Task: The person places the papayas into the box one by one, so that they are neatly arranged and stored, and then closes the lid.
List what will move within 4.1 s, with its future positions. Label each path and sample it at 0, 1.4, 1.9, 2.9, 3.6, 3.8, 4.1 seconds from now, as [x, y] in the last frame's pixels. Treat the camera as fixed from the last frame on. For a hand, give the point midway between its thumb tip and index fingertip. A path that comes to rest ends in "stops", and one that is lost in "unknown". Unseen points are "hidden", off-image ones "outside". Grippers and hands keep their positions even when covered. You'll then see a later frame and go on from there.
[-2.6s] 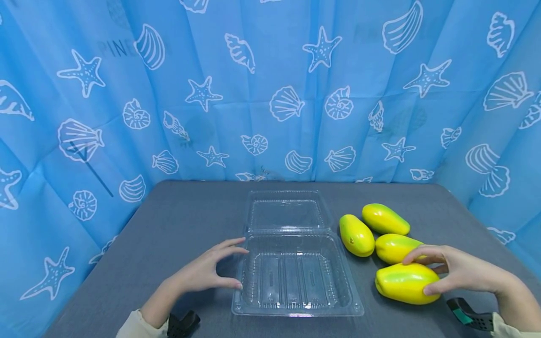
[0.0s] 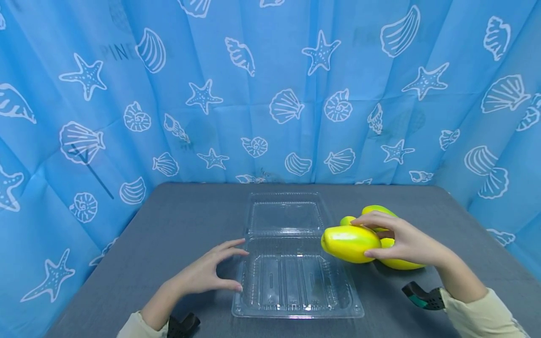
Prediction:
yellow-green papaya: [352, 244] [314, 237] [303, 235] [281, 240] [272, 247] [270, 249] [268, 251]
right hand: [363, 239] [324, 232] [312, 231] [292, 237] [283, 245] [280, 247] [279, 249]

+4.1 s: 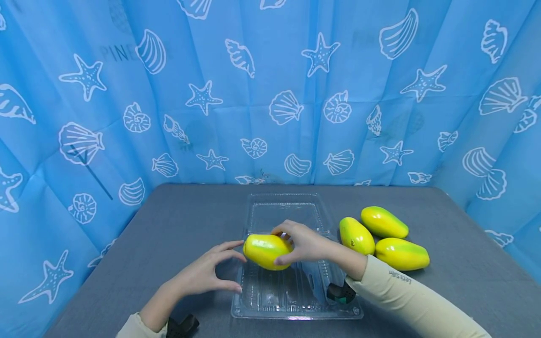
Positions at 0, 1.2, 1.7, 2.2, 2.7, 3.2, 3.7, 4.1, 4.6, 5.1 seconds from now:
right hand: [278, 250] [278, 253] [283, 248] [302, 236] [334, 220] [355, 220] [354, 227] [353, 229] [353, 231] [355, 225]

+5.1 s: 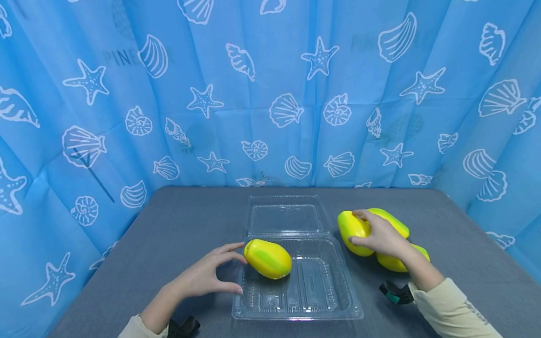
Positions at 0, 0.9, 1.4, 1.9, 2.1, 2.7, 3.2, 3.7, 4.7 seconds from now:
yellow-green papaya: [356, 233] [354, 227] [353, 225] [347, 226] [344, 227] [333, 231] [325, 235] [316, 241] [298, 259]
right hand: [355, 226] [356, 219] [355, 219] [350, 221] [347, 221] [336, 227] [327, 231] [318, 238] [300, 258]

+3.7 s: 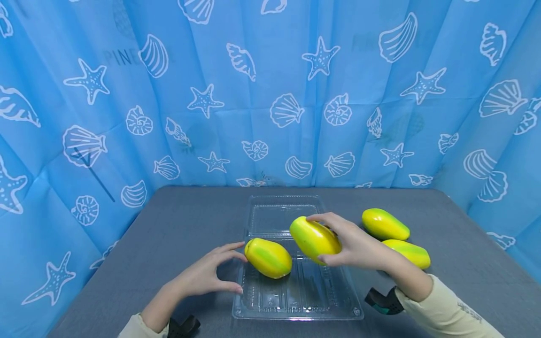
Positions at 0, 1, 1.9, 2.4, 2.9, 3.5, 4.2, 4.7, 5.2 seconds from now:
yellow-green papaya: [316, 241] [298, 259] [279, 279] [273, 281] [269, 282] [266, 285] [266, 292] stops
right hand: [318, 238] [300, 258] [282, 280] [276, 283] [271, 283] [271, 284] [271, 284] [277, 276] [296, 264]

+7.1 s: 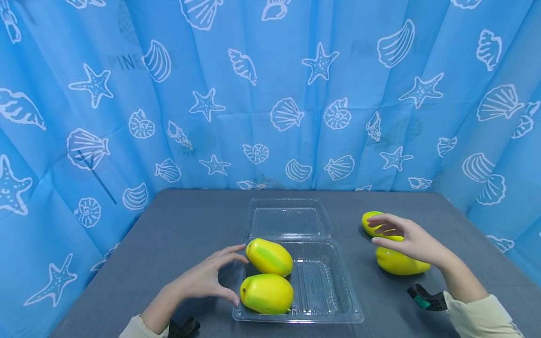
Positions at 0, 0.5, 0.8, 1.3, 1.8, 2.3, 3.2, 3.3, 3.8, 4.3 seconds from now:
yellow-green papaya: [402, 260] [402, 260] [402, 260] [402, 260] [403, 259] [402, 258] [401, 252] [401, 250] [392, 244] [382, 242]
right hand: [376, 232] [407, 231] [416, 237] [418, 246] [415, 253] [413, 255] [412, 247] [411, 244] [402, 239] [393, 237]

